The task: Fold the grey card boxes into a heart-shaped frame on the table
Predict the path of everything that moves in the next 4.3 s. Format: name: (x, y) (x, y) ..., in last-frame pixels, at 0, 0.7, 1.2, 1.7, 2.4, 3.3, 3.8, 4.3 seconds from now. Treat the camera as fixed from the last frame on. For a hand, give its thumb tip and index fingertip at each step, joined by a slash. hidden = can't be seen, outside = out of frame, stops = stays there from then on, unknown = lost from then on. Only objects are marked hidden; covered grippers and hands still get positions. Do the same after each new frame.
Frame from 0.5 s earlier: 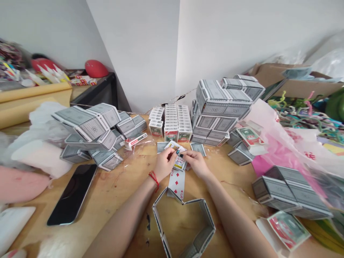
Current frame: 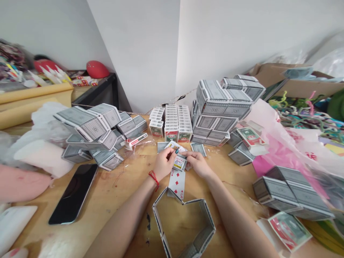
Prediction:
playing card being folded: (180, 161) (184, 157) (182, 156) (180, 151) (180, 155) (181, 160) (184, 157) (183, 157)
left hand: (176, 153)/(175, 158) (178, 157)/(182, 158) (176, 154)/(179, 154) (179, 158)/(178, 149) (175, 153)/(178, 150) (169, 150)/(169, 146) (182, 165)/(180, 161) (182, 164)/(179, 160)
right hand: (186, 159)/(179, 157) (187, 152)/(184, 154) (186, 152)/(184, 151) (185, 153)/(183, 148) (187, 152)/(184, 154) (188, 157)/(180, 156) (188, 152)/(187, 149) (186, 154)/(186, 150)

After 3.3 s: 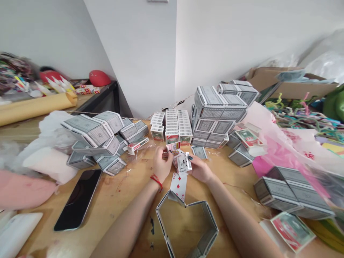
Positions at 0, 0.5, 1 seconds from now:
left hand: (170, 153)/(170, 149) (183, 168)/(182, 164) (184, 166)/(180, 163)
right hand: (189, 159)/(181, 158) (189, 154)/(188, 152) (187, 157)/(187, 153)

